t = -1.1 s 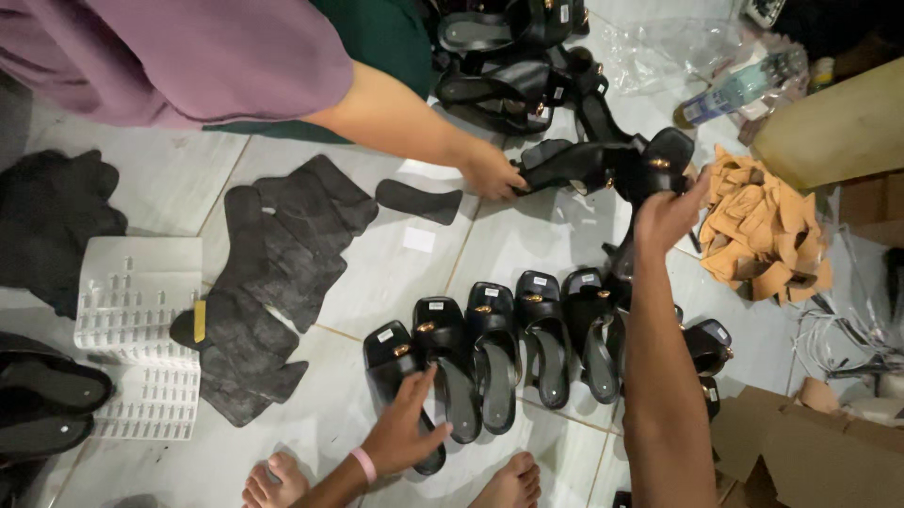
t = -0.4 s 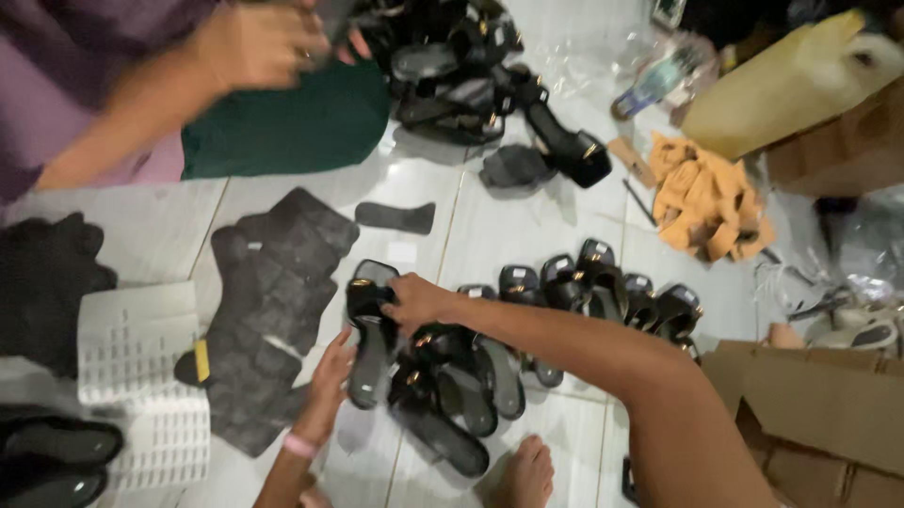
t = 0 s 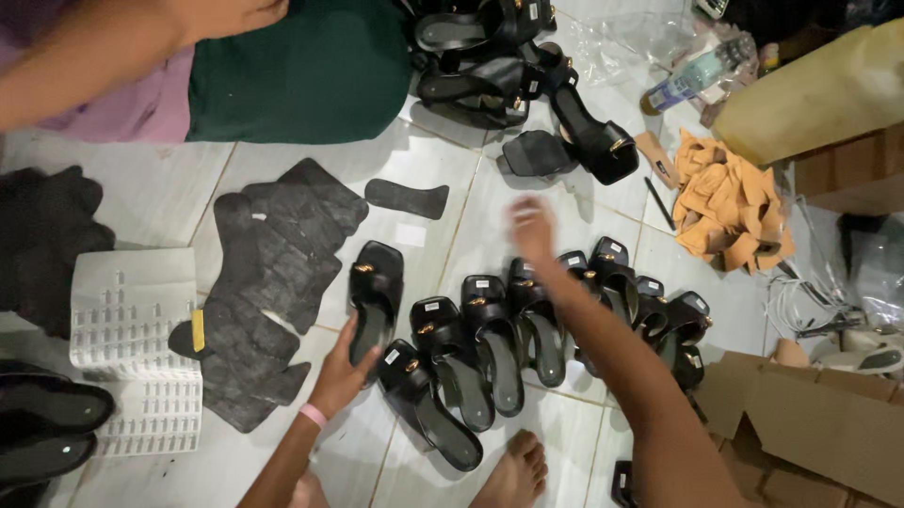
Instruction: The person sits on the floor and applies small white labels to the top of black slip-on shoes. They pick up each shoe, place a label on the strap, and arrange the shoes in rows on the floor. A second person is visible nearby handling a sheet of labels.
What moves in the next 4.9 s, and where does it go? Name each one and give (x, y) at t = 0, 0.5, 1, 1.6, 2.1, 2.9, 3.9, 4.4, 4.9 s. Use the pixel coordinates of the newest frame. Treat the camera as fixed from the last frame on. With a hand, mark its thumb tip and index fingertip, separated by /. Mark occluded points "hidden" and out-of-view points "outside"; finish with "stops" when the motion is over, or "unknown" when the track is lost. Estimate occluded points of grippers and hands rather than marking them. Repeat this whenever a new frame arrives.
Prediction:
black slip-on shoe with gold buckle: (374, 301) (384, 302) (379, 312) (357, 295) (342, 294) stops
black slip-on shoe with gold buckle: (590, 131) (590, 131) (486, 242) (417, 228) (399, 227) stops
white sheet of labels: (136, 353) (136, 353) (136, 353) (136, 353) (136, 353) (136, 362) (209, 320) (250, 333) (249, 357)
left hand: (381, 342)/(355, 302) (389, 352)/(369, 324) (385, 353)/(371, 312) (372, 337)/(353, 303) (343, 342)/(333, 326) (136, 324)/(63, 320) (201, 301)/(201, 280) (229, 296)/(252, 297) (213, 292)/(240, 303)
right hand: (535, 181)/(522, 178) (662, 127)/(667, 125) (515, 178)/(512, 186) (431, 159)/(423, 156) (411, 257)/(407, 241) (439, 474)/(403, 425) (396, 303)/(380, 286) (329, 289)/(318, 274) (219, 327)/(194, 310)

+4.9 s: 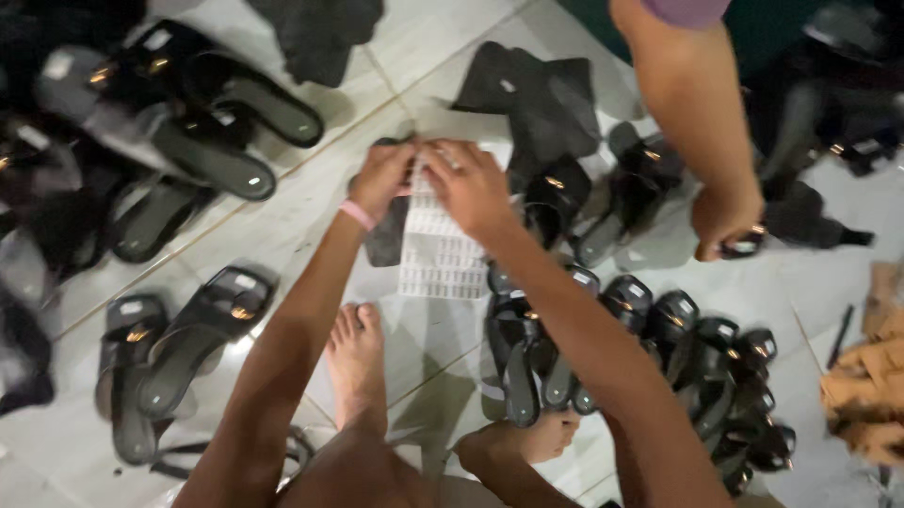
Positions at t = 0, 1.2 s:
right hand: (418, 168)/(412, 137) (417, 179)/(415, 169)

